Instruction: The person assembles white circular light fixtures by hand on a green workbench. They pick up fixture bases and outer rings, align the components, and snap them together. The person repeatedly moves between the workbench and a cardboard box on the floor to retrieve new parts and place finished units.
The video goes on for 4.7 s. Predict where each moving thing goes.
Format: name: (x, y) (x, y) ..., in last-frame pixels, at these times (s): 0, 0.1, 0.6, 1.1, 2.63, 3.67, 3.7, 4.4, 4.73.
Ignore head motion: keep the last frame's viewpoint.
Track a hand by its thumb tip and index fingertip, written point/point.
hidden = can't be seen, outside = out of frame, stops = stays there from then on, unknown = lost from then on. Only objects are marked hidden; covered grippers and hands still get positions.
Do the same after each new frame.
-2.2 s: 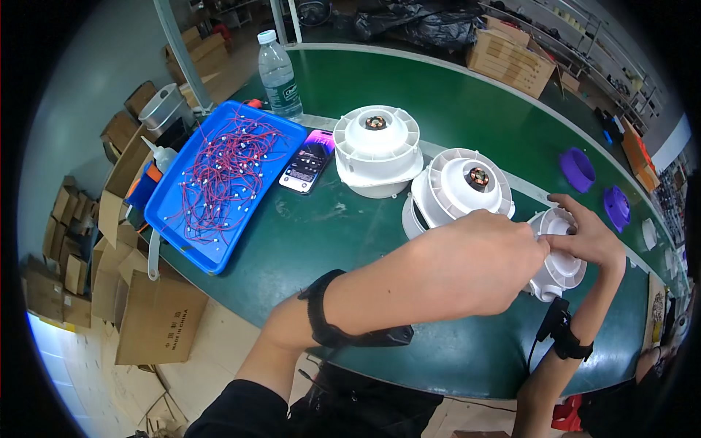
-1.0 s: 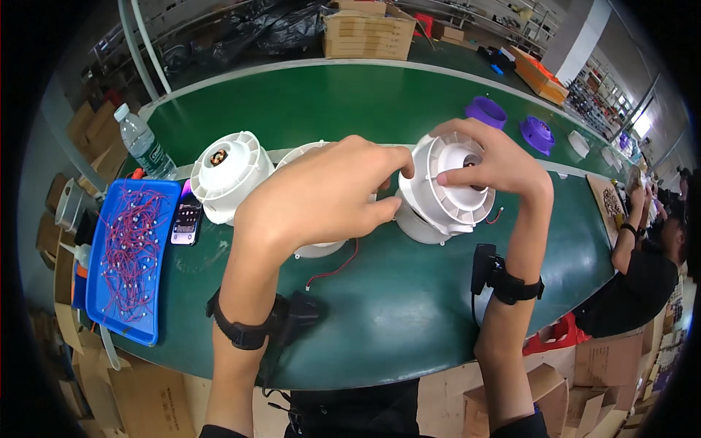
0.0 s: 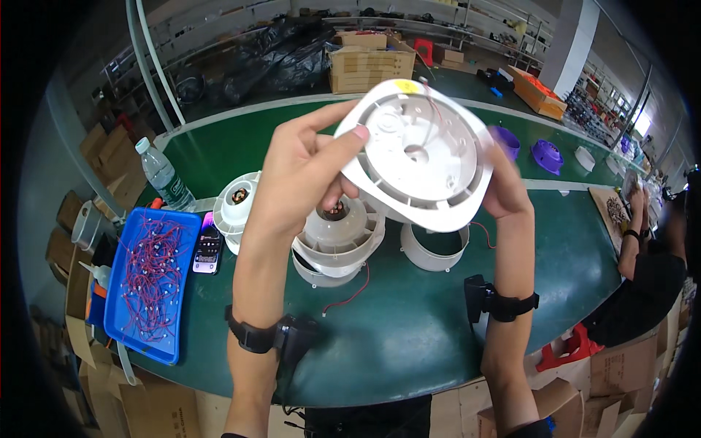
white fixture base with motor: (418, 153) (420, 159) (415, 143) (443, 143) (443, 143) (443, 143) (443, 143) (454, 137) (441, 142)
white outer ring: (435, 245) (435, 245) (435, 245) (417, 234) (361, 147) stops
left hand: (369, 132)/(366, 113) (374, 140)/(372, 123) (326, 145)/(331, 126) (321, 147)/(327, 129) (211, 274)/(212, 245) (217, 266)/(208, 235) (217, 266)/(207, 234) (230, 275)/(234, 272) (261, 297)/(266, 292)
right hand: (487, 125)/(442, 117) (459, 148)/(439, 132) (432, 130)/(423, 131) (445, 225)/(440, 215) (425, 208)/(413, 209) (428, 206)/(415, 206) (428, 206)/(415, 206) (457, 148)/(466, 139) (466, 143)/(458, 143)

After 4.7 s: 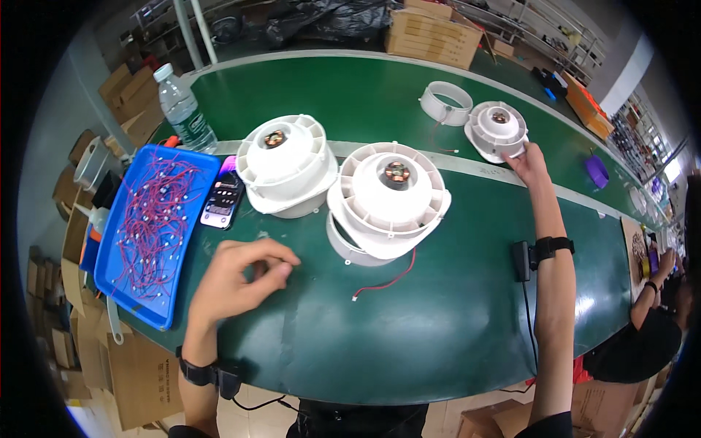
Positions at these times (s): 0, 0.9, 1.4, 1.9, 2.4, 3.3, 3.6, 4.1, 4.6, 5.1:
white fixture base with motor: (497, 130) (589, 169) stops
white fixture base with motor: (391, 197) (397, 195) (387, 190) (405, 165) (422, 162) (497, 257) (498, 255) (499, 266) (437, 97) (338, 97)
white outer ring: (361, 245) (361, 245) (361, 245) (361, 245) (364, 218) (419, 188) (422, 221) (373, 184) (271, 38) (256, 40)
left hand: (283, 266)/(290, 262) (380, 244)/(375, 226) (351, 218)/(356, 187) (357, 201)/(366, 158) (389, 252)/(373, 239) (397, 151)/(371, 154) (425, 201)/(390, 181) (202, 55)/(277, 110) outside/(270, 30) (253, 19)/(268, 26)
right hand: (523, 138)/(513, 136) (444, 232)/(426, 168) (402, 234)/(397, 152) (410, 167)/(420, 144) (448, 133)/(445, 125) (516, 257)/(518, 216) (514, 252)/(519, 213) (514, 259)/(518, 218) (451, 129)/(468, 95) (354, 91)/(358, 72)

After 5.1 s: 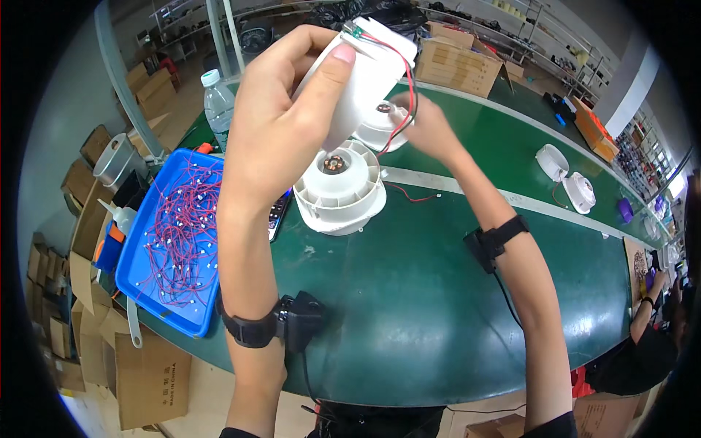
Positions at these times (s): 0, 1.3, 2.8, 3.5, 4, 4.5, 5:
white fixture base with motor: (382, 125) (449, 154) stops
white outer ring: (361, 79) (496, 157) (530, 178) stops
white fixture base with motor: (338, 184) (342, 182) (460, 136) (357, 121) (287, 115) stops
white outer ring: (343, 227) (343, 227) (344, 182) (285, 100) (358, 132) (389, 115) (403, 118)
left hand: (355, 55)/(357, 61) (342, 166)/(327, 117) (304, 174)/(318, 157) (266, 117)/(257, 98) (298, 141)/(304, 125) (273, 164)/(279, 161) (265, 190)/(271, 192)
right hand: (392, 118)/(395, 100) (505, 159)/(508, 158) (490, 141)/(493, 130) (380, 121)/(382, 124) (374, 108)/(373, 120) (403, 152)/(406, 132) (400, 146)/(405, 119)

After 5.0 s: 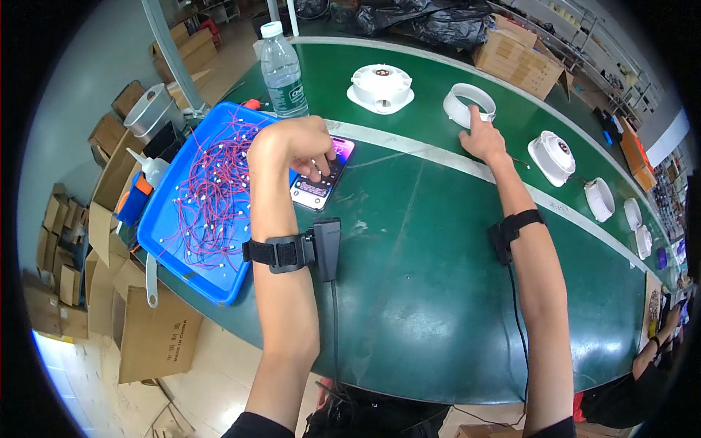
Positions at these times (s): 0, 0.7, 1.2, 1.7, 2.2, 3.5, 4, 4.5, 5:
white fixture base with motor: (381, 88) (381, 88) (408, 92) (424, 100) (414, 100) stops
white outer ring: (469, 106) (418, 52) (357, 92) stops
left hand: (324, 155)/(328, 158) (315, 127)/(324, 123) (302, 114)/(314, 106) (312, 113)/(326, 102) (326, 113)/(340, 101) (437, 313)/(460, 298) (423, 301)/(446, 284) (535, 315)/(536, 312) outside
right hand: (463, 134)/(471, 107) (431, 85)/(433, 77) (386, 103)/(387, 82) (438, 125)/(434, 103) (435, 132)/(434, 102) outside outside outside outside

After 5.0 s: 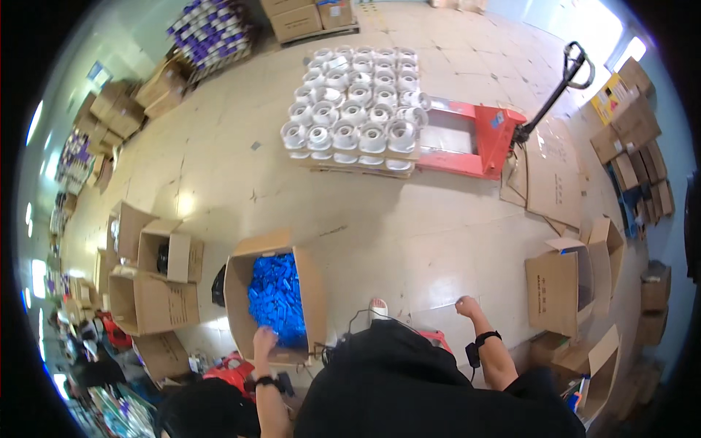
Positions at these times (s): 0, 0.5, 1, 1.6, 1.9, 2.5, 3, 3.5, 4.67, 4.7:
white fixture base with ring: (372, 138) (372, 138) (372, 138) (369, 139) (369, 138) (382, 165) (421, 382) outside hidden hidden
white fixture base with ring: (402, 135) (402, 135) (402, 135) (397, 140) (400, 143) (407, 272) (320, 396) outside hidden hidden
left hand: (272, 330)/(272, 329) (359, 169)/(361, 160) (367, 161)/(370, 158) (369, 161)/(369, 164) (368, 161)/(365, 162) (369, 172)/(378, 163) (412, 366)/(417, 364) outside (288, 203)/(288, 201) (289, 189)/(289, 188)
right hand: (456, 304)/(457, 304) (391, 161)/(390, 153) (392, 157)/(392, 153) (392, 161)/(393, 157) (395, 167)/(395, 163) (387, 273)/(391, 275) (318, 376)/(311, 378) outside (366, 156)/(365, 153) (360, 145)/(360, 142)

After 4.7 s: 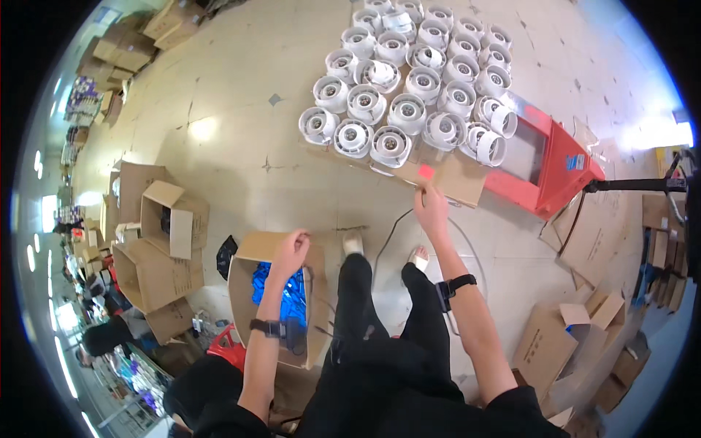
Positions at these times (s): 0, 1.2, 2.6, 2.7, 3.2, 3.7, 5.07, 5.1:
white fixture base with ring: (318, 125) (320, 126) (306, 130) (305, 130) (303, 127) (298, 127) hidden hidden
white fixture base with ring: (353, 138) (353, 138) (353, 138) (353, 138) (356, 139) (351, 148) (388, 383) (384, 388)
white fixture base with ring: (390, 146) (390, 146) (393, 146) (392, 146) (393, 148) (389, 149) (364, 407) (359, 410)
left hand: (307, 240)/(307, 234) (322, 149)/(327, 136) (331, 137)/(328, 116) (331, 135)/(326, 113) (324, 119)/(325, 113) (316, 120)/(316, 116) (391, 240)/(400, 231) (402, 250)/(411, 242)
right hand: (417, 194)/(418, 187) (367, 166)/(373, 157) (366, 165)/(372, 157) (366, 166)/(370, 158) (374, 168)/(372, 159) (367, 167)/(367, 160) (366, 380)/(373, 383) (362, 384)/(368, 388)

